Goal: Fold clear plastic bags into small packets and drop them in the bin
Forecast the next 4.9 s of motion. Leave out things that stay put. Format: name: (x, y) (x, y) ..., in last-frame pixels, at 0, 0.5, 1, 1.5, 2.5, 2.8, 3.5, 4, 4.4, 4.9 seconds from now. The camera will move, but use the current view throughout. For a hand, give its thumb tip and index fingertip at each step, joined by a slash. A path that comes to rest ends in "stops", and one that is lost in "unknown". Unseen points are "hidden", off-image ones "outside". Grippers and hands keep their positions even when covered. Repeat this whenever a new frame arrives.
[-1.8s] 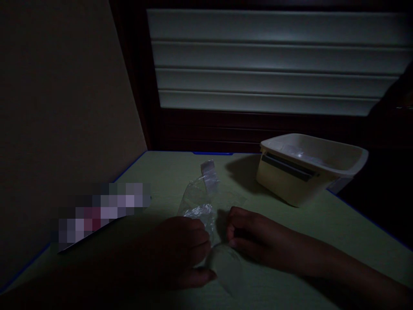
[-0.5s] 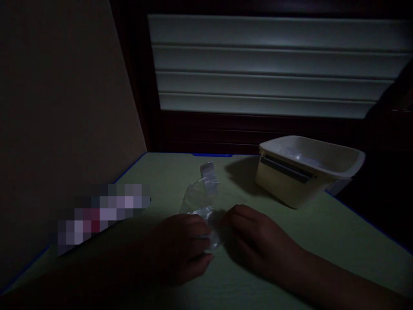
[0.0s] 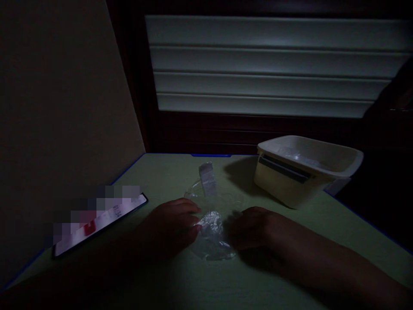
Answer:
clear plastic bag: (212, 226) (221, 246) (231, 254) (230, 248) (227, 249) (229, 249) (231, 248) (231, 246) (227, 229) (225, 225)
right hand: (241, 251)/(239, 267) (239, 235)/(221, 232) (238, 205)/(235, 204) (240, 195)/(242, 198) (244, 210)/(238, 215) (247, 213)/(234, 212) (245, 229)/(230, 223) (239, 208)/(242, 210) (245, 201)/(245, 202) (241, 204)/(239, 193)

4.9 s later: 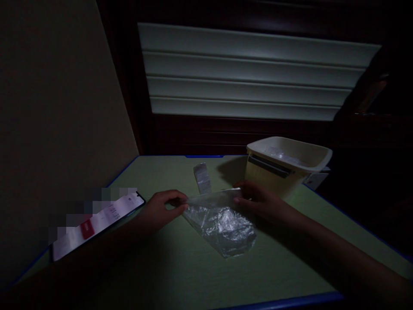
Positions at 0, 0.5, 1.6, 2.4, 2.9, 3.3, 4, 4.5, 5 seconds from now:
left hand: (187, 206)/(187, 206) (187, 212)/(191, 202) (184, 219)/(193, 222) (185, 220)/(191, 222) (187, 219)/(191, 219) (187, 215)/(195, 215) (189, 216)/(195, 211) (192, 221)/(196, 206) (189, 217)/(194, 212)
right hand: (234, 200)/(232, 190) (234, 204)/(237, 207) (243, 210)/(240, 219) (239, 233)/(225, 210) (238, 199)/(237, 201) (234, 207)/(235, 210) (233, 205)/(232, 190) (230, 214)/(225, 199) (232, 215)/(228, 209)

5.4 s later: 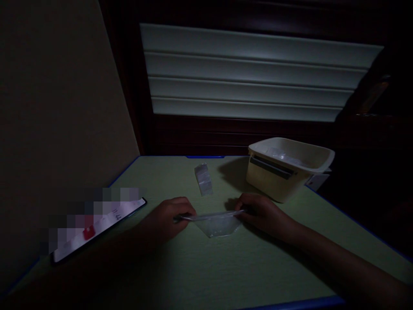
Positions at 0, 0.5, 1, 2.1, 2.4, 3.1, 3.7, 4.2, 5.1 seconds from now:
clear plastic bag: (215, 222) (216, 222) (210, 226) (225, 209) (227, 208) (221, 212) (222, 209) (227, 209) (217, 212)
left hand: (185, 218)/(195, 221) (189, 220)/(199, 227) (199, 228)/(198, 231) (198, 269)/(204, 222) unknown
right hand: (238, 214)/(235, 216) (258, 221)/(231, 207) (221, 262)/(213, 217) (198, 244)/(201, 206) (199, 241)/(203, 209) (238, 231)/(236, 203) (253, 222)/(253, 202) (198, 235)/(198, 208) (225, 232)/(221, 206)

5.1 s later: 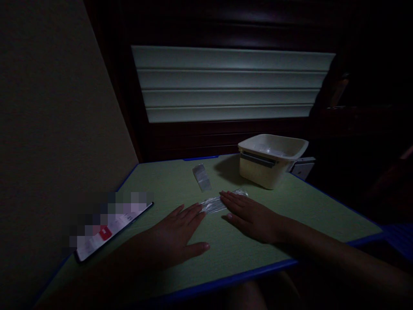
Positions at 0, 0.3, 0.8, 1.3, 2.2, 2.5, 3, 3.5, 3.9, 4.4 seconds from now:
right hand: (226, 218)/(220, 198) (243, 210)/(237, 193) (250, 199)/(241, 192) (223, 209)/(213, 212) (223, 216)/(217, 218) (224, 210)/(221, 216) (232, 223)/(218, 215) (218, 209)/(220, 213) (216, 205)/(216, 204) (216, 210)/(216, 199)

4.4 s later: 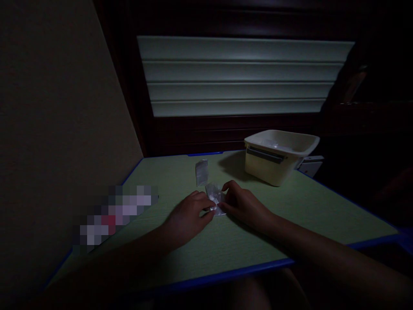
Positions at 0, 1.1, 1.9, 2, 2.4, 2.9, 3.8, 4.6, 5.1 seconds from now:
clear plastic bag: (216, 201) (218, 199) (218, 200) (219, 199) (219, 201) (218, 204) (216, 214) (215, 216) (215, 211)
left hand: (214, 212)/(218, 211) (213, 212)/(219, 209) (208, 213)/(217, 202) (208, 211)/(215, 202) (210, 210)/(212, 204) (212, 208)/(211, 210) (211, 209)/(206, 208) (211, 212)/(209, 208) (207, 208)/(214, 204)
right hand: (221, 205)/(221, 194) (232, 204)/(219, 202) (231, 204)/(223, 205) (230, 201)/(225, 205) (227, 210)/(220, 203) (223, 203)/(222, 197) (222, 208)/(220, 206) (224, 213)/(217, 196) (221, 212)/(219, 211)

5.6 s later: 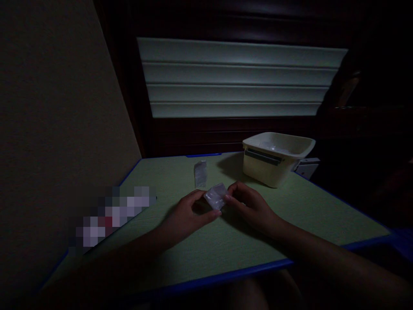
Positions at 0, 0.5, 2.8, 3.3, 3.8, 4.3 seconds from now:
clear plastic bag: (216, 196) (211, 192) (266, 155) hidden hidden hidden
left hand: (219, 213)/(215, 201) (210, 200)/(212, 205) unknown
right hand: (224, 196)/(227, 199) (230, 188)/(227, 196) (266, 159)/(264, 158) (226, 153)/(217, 154) (209, 186)/(207, 188) (209, 176)/(208, 184)

